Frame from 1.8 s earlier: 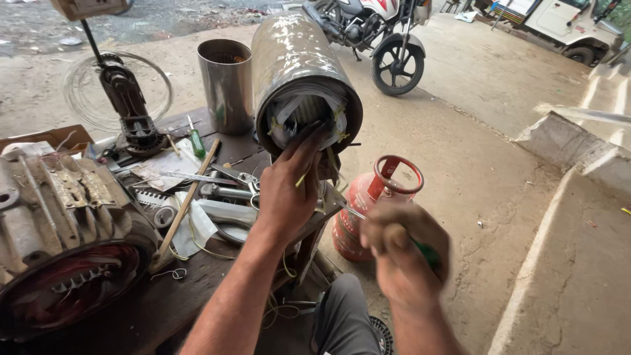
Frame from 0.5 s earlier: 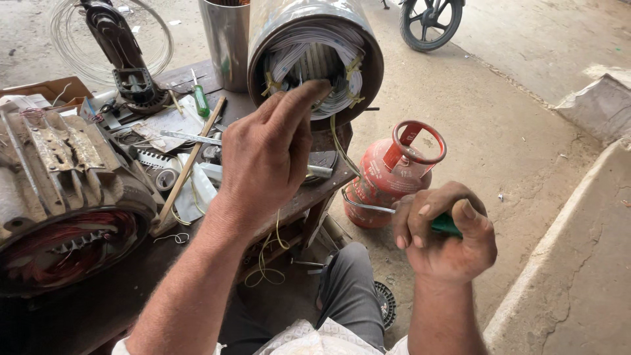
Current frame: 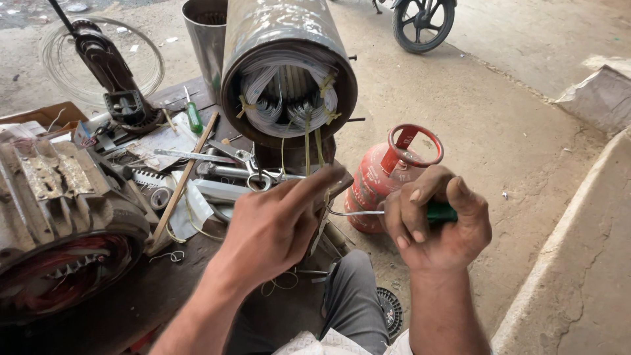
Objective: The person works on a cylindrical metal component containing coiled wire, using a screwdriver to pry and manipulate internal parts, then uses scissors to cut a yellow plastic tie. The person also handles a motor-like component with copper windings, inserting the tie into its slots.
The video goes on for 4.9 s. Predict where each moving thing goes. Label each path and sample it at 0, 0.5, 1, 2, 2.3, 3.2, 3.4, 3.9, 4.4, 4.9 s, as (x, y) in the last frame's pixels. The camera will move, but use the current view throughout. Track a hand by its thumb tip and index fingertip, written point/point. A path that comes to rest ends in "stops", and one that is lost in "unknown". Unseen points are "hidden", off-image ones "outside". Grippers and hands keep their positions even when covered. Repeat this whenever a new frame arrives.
green-handled bent screwdriver: (409, 212) (316, 273) hidden hidden hidden hidden hidden hidden hidden hidden
yellow plastic tie: (314, 158) (321, 148) (302, 165) (281, 174) (306, 166) (315, 171) (314, 173) (322, 180) (308, 202) (291, 193)
left hand: (308, 210)/(334, 172) (340, 194)/(345, 185) (289, 230)/(301, 205) (244, 207)/(249, 162) (277, 195)/(291, 148) (292, 194)/(297, 125) (299, 187)/(296, 125) (289, 171)/(280, 152) (302, 292)/(300, 284) (250, 300)/(285, 281)
right hand: (467, 185)/(422, 206) (299, 258)/(299, 278) (214, 246)/(208, 227) (358, 190)/(351, 185) (325, 212)/(324, 211) (319, 184)/(310, 162) (319, 174)/(305, 166) (335, 223)/(334, 229) (338, 204)/(333, 203) (349, 205)/(349, 214)

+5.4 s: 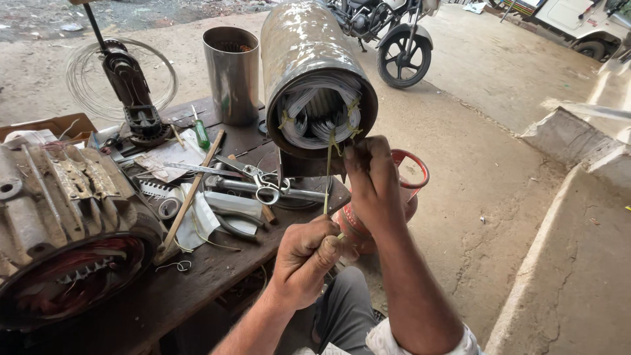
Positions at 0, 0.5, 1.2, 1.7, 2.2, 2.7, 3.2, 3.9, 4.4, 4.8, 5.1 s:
yellow plastic tie: (327, 197) (330, 222) (329, 175) (332, 175) (327, 187) (322, 209) (331, 204) (319, 178) (359, 174) (352, 160) (333, 164)
left hand: (338, 243)/(349, 259) (323, 291)/(337, 308) (338, 193)/(335, 183) (354, 204)/(338, 195) (350, 224)/(332, 191) (249, 234)/(284, 255) (273, 202)/(269, 188) (314, 179)/(336, 175) (329, 177)/(346, 187) (338, 202)/(341, 202) (333, 205)/(349, 209)
right hand: (349, 149)/(359, 155) (345, 138)/(358, 156) (344, 169)/(336, 168) (339, 171)/(333, 150) (353, 176)/(341, 163) (333, 196)/(323, 194) (327, 221)/(335, 217) (345, 215)/(361, 186) (404, 175)/(382, 189) (361, 172)/(365, 180) (339, 141)/(369, 150)

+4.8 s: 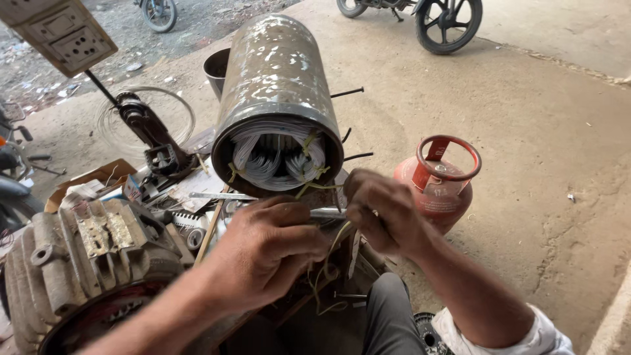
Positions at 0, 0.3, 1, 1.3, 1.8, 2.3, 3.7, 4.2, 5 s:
yellow plastic tie: (330, 197) (313, 202) (301, 193) (321, 204) (309, 204) (314, 197) (314, 198) (329, 180) (323, 234)
left hand: (313, 251)/(315, 252) (316, 249)/(330, 256) (299, 246)/(315, 243) (281, 223)/(280, 207) (302, 239)/(307, 220) (295, 249)/(319, 234) (290, 228)/(298, 203) (249, 175)/(255, 169) (325, 255)/(317, 242)
right hand: (344, 209)/(354, 214) (321, 170)/(356, 177) (310, 174)/(342, 175) (337, 220)/(363, 205) (314, 252)/(309, 244) (322, 231)/(313, 214) (323, 235)/(319, 207) (360, 177)/(364, 178) (409, 210)/(386, 228)

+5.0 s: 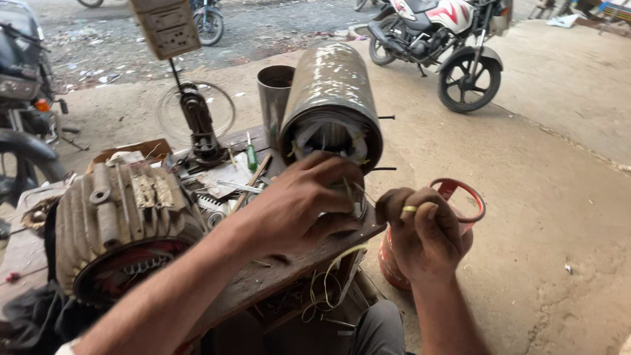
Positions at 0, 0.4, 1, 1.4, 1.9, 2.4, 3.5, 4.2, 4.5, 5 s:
yellow plastic tie: (355, 212) (380, 200) (358, 210) (345, 211) (352, 196) (356, 192) (355, 200) (388, 188) (374, 193) (380, 174)
left hand: (357, 225)/(351, 216) (375, 213)/(353, 204) (346, 206)/(341, 203) (346, 223)/(358, 233) (368, 255)/(371, 236) (351, 252)/(355, 241) (347, 213)/(346, 196) (298, 211)/(301, 210) (343, 203)/(341, 195) (341, 212)/(354, 190)
right hand: (429, 205)/(406, 219) (401, 218)/(402, 222) (390, 261)/(392, 255) (331, 318)/(363, 308) (378, 252)/(355, 201) (377, 228)/(362, 204) (368, 205)/(370, 191) (438, 210)/(431, 214) (446, 209)/(421, 225) (410, 182)/(425, 189)

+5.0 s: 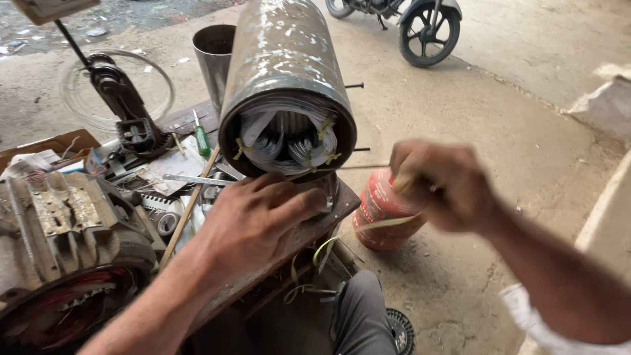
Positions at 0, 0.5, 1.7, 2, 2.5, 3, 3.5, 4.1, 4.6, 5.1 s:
yellow plastic tie: (355, 170) (319, 180) (284, 194) (285, 189) (300, 198) (286, 201) (288, 207) (281, 203) (178, 257) (244, 274)
large metal scissors: (246, 188) (246, 188) (246, 188) (242, 176) (297, 209) (367, 272) (352, 253) (345, 237) (309, 287) (266, 208)
left hand: (311, 218)/(324, 193) (273, 198)/(276, 166) (265, 227)/(243, 198) (290, 221)/(255, 186) (322, 228)/(296, 185) (273, 232)/(283, 227) (278, 239)/(274, 230) (267, 235)/(269, 225) (173, 237)/(184, 233) (230, 258)/(240, 252)
right hand: (393, 180)/(409, 183) (368, 262)/(373, 258) (267, 210)/(268, 198) (260, 210)/(264, 199) (303, 218)/(307, 212) (396, 319)/(382, 310) (393, 301)/(355, 289) (393, 272)/(356, 277) (331, 331)/(335, 322) (276, 218)/(277, 202)

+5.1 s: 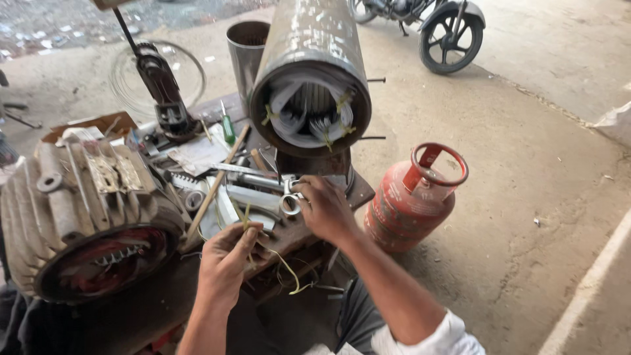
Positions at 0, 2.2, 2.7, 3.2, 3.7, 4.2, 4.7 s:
yellow plastic tie: (264, 247) hidden hidden (168, 181) (101, 169) (113, 182) (116, 181)
large metal scissors: (286, 192) (271, 179) stops
roll of white cloth tape: hidden (60, 132) (103, 148) (92, 167) (64, 200) (51, 153) (72, 166)
left hand: (253, 230)/(262, 227) (31, 115)/(36, 107) (98, 154)/(104, 140) (69, 169)/(87, 154) (43, 199)/(54, 181) (28, 142)/(37, 132) (121, 156)/(130, 157)
right hand: (297, 198)/(298, 184) (296, 124)/(308, 112) (251, 179)/(261, 182) (167, 167)/(173, 177) (123, 159)/(121, 144) (131, 167)/(132, 158) (137, 164)/(136, 158)

